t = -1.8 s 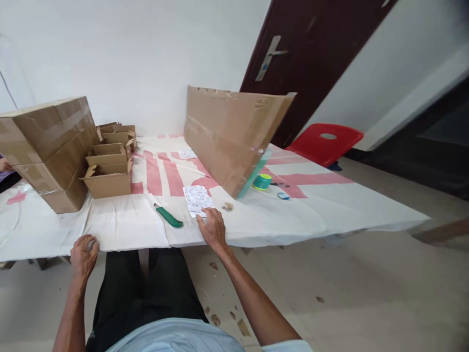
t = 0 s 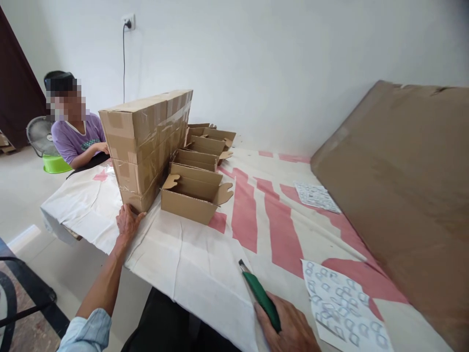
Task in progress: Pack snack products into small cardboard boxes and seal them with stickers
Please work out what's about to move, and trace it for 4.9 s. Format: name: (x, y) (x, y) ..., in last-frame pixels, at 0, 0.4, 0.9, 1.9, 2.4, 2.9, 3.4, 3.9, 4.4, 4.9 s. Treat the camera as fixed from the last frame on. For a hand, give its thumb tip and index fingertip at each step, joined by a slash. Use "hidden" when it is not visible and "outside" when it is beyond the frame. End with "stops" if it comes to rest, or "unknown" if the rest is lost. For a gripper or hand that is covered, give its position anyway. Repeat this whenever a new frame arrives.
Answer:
small open cardboard box: (192, 196) (192, 196) (192, 196) (192, 196) (192, 196) (192, 196) (192, 196) (194, 189) (195, 202) (205, 224)
left hand: (141, 211)/(132, 209) (143, 209)/(135, 209) (144, 209)/(134, 206) (128, 222)/(123, 212) (119, 221)/(121, 217) (123, 221)/(123, 225) (166, 219)/(168, 210) (191, 198)/(196, 202) (169, 211)/(181, 215) (181, 221)/(183, 229)

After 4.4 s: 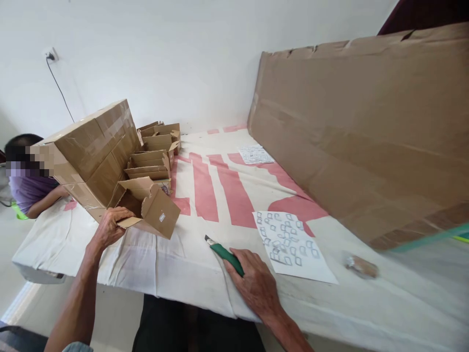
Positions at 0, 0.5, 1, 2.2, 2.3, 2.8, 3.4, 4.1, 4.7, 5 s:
small open cardboard box: (144, 207) (150, 225) (148, 224) (149, 226) stops
left hand: (126, 223)/(139, 222) (133, 230)/(137, 236) (133, 231)/(135, 236) (133, 234)/(136, 237) (133, 235)/(136, 237) (134, 236)/(137, 238) (131, 239)/(138, 241) (131, 240)/(138, 241) (131, 241)/(140, 242) (135, 239)/(140, 242)
right hand: (226, 260)/(227, 252) (192, 251)/(187, 242) (168, 242)/(160, 231) (169, 240)/(163, 238) (170, 240)/(164, 239) (170, 240)/(166, 243) (169, 241)/(171, 242) (173, 241)/(172, 242) stops

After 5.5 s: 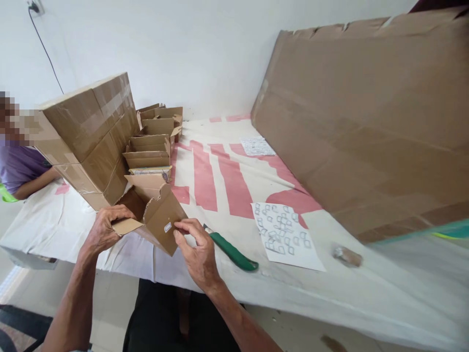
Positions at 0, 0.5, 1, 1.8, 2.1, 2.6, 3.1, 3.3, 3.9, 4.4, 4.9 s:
left hand: (130, 224)/(135, 226) (134, 228)/(135, 225) (131, 231)/(133, 228) (130, 233)/(133, 230) (131, 233)/(133, 229) (133, 233)/(135, 230) (134, 234)/(136, 232) (134, 234)/(135, 232) (133, 234)/(134, 233) stops

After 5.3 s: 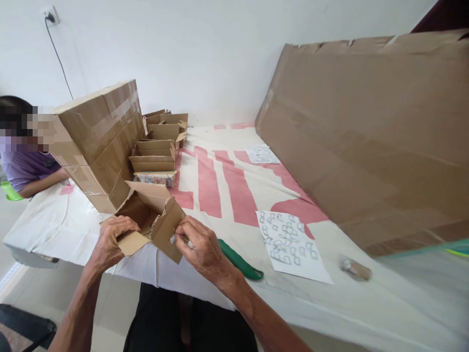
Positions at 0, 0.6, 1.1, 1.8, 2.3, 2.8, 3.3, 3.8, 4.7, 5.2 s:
small open cardboard box: (152, 219) (150, 220) (150, 220) (149, 220) (149, 220) (149, 220) (148, 220) (149, 220) (167, 223) (170, 221)
left hand: (139, 238)/(140, 238) (136, 240)/(138, 238) (136, 239)/(137, 238) (135, 239)/(138, 239) (134, 239)/(137, 238) (134, 240)/(137, 239) (134, 238)/(136, 238) (134, 239)/(136, 238) (152, 236)/(154, 237) (153, 236)/(155, 238)
right hand: (183, 232)/(178, 241) (182, 233)/(176, 240) (178, 233)/(171, 237) (180, 233)/(173, 241) (177, 234)/(171, 234) (178, 233)/(172, 241) (176, 232)/(172, 240) (177, 234)/(172, 242) (198, 236)/(191, 232) (201, 238)/(194, 236)

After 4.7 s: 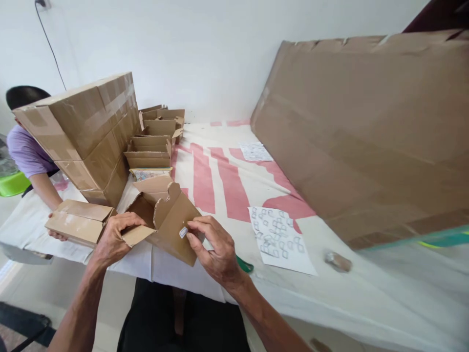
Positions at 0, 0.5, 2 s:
right hand: (191, 231)/(185, 227) (194, 233)/(188, 231) (191, 239)/(189, 241)

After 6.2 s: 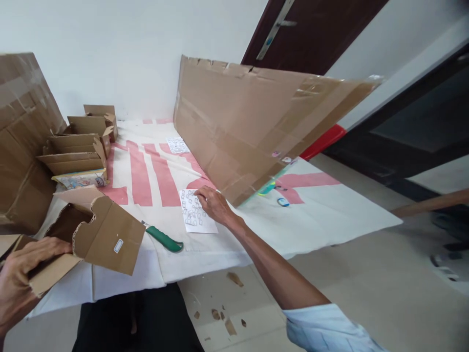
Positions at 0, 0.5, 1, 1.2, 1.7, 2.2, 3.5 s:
small open cardboard box: hidden (87, 236) (99, 221) (105, 214) stops
right hand: (199, 196)/(193, 198) (195, 205)/(189, 207) (199, 203)/(192, 205) stops

